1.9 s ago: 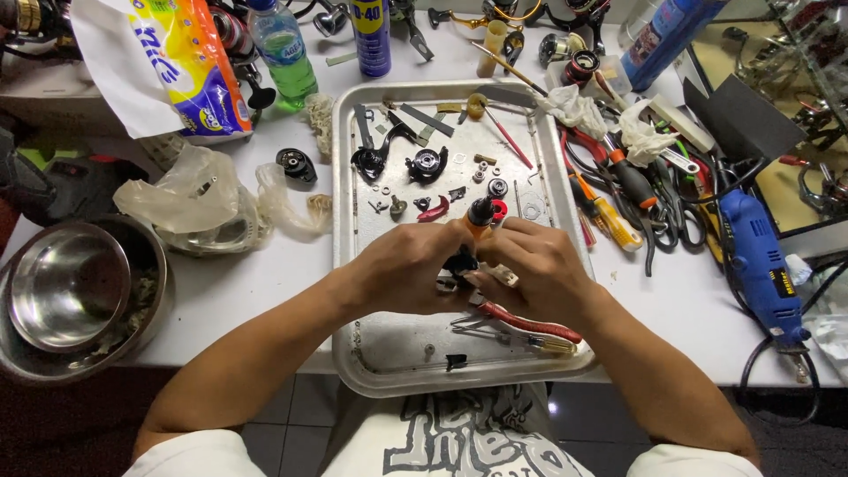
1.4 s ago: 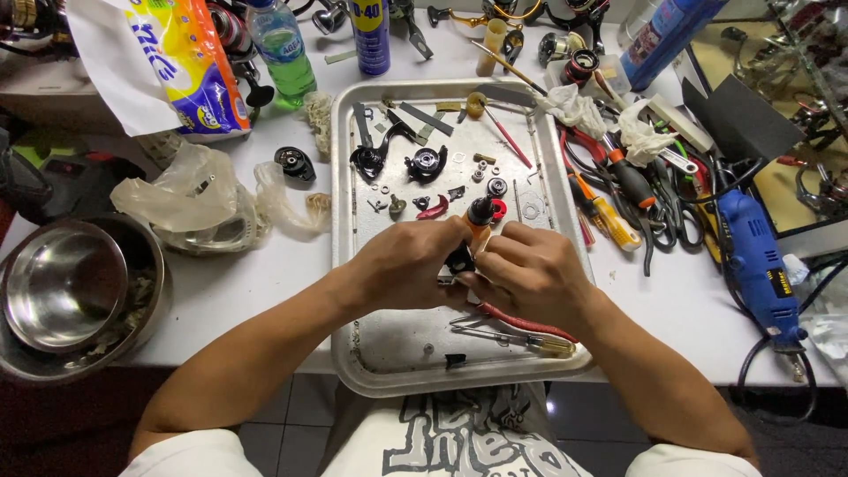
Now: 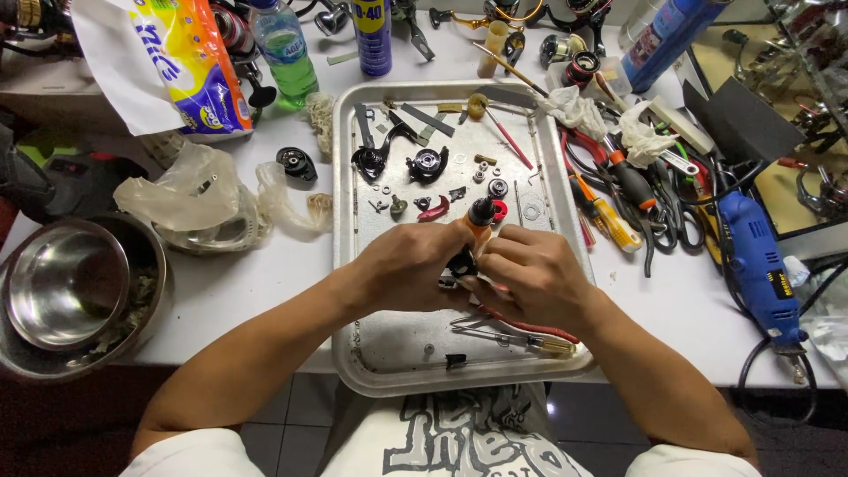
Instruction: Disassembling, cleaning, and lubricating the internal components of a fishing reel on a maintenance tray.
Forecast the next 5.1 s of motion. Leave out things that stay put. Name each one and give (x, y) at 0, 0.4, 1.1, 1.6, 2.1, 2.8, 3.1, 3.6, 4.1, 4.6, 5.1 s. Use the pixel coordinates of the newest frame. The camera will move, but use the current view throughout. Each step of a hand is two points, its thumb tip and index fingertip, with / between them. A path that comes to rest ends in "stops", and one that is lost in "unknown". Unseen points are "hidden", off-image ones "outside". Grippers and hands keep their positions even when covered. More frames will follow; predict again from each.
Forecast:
small crumpled stained tissue: (484, 246) hidden hidden (505, 280) (485, 243) (504, 282) stops
right hand: (465, 279)/(480, 277) (482, 271)/(480, 280) (484, 269)/(479, 277) (470, 276)/(478, 277) (468, 277)/(487, 283) (468, 275)/(487, 280) (483, 274)/(479, 278) (469, 278)/(479, 278) (465, 280)/(483, 278) (463, 276)/(478, 272) (477, 282)/(478, 276)

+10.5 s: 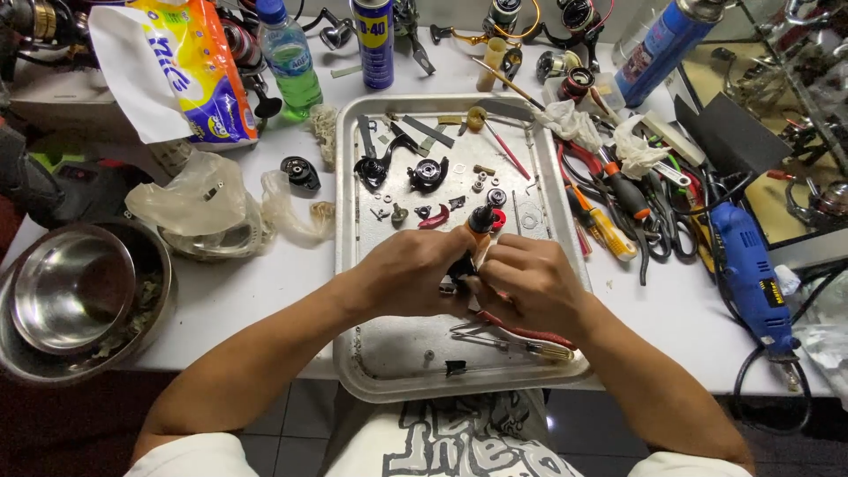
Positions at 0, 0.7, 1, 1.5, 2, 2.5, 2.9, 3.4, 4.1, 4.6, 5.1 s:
small crumpled stained tissue: (486, 252) (486, 253) (490, 264) (498, 284) (503, 282) (508, 281) (502, 282) (501, 283) (498, 284) (504, 292) (496, 286)
right hand: (468, 283)/(487, 290) (471, 281)/(488, 290) (492, 266)/(479, 282) (460, 296)/(482, 278) (469, 273)/(486, 281) (484, 280)/(473, 274) (473, 284)/(485, 275) (466, 285)/(483, 287) (466, 288)/(487, 279) (470, 281)/(486, 284) (463, 290)/(479, 275)

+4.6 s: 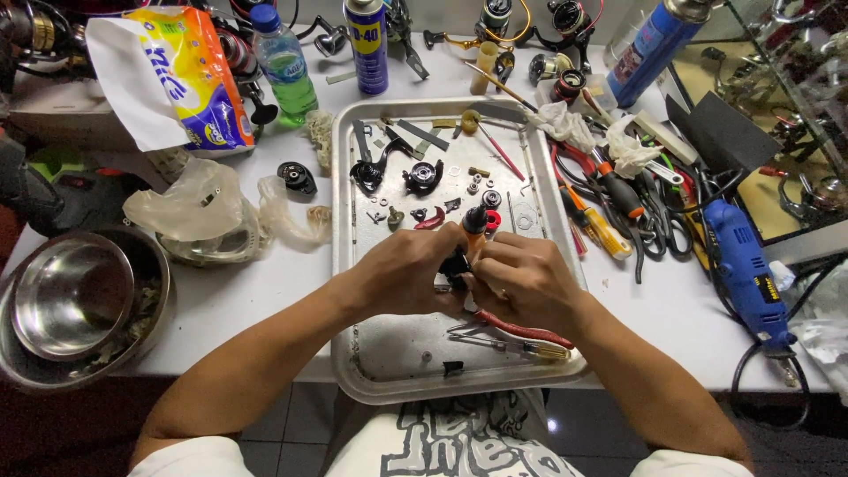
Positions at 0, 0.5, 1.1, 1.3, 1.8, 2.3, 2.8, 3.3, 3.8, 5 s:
right hand: (464, 281)/(480, 284) (457, 290)/(473, 275) (458, 285)/(473, 274) (464, 289)/(487, 288) (458, 286)/(473, 279) (469, 287)/(471, 280) (487, 272)/(469, 277) (464, 274)/(469, 273) (462, 283)/(480, 274) (458, 288)/(478, 280)

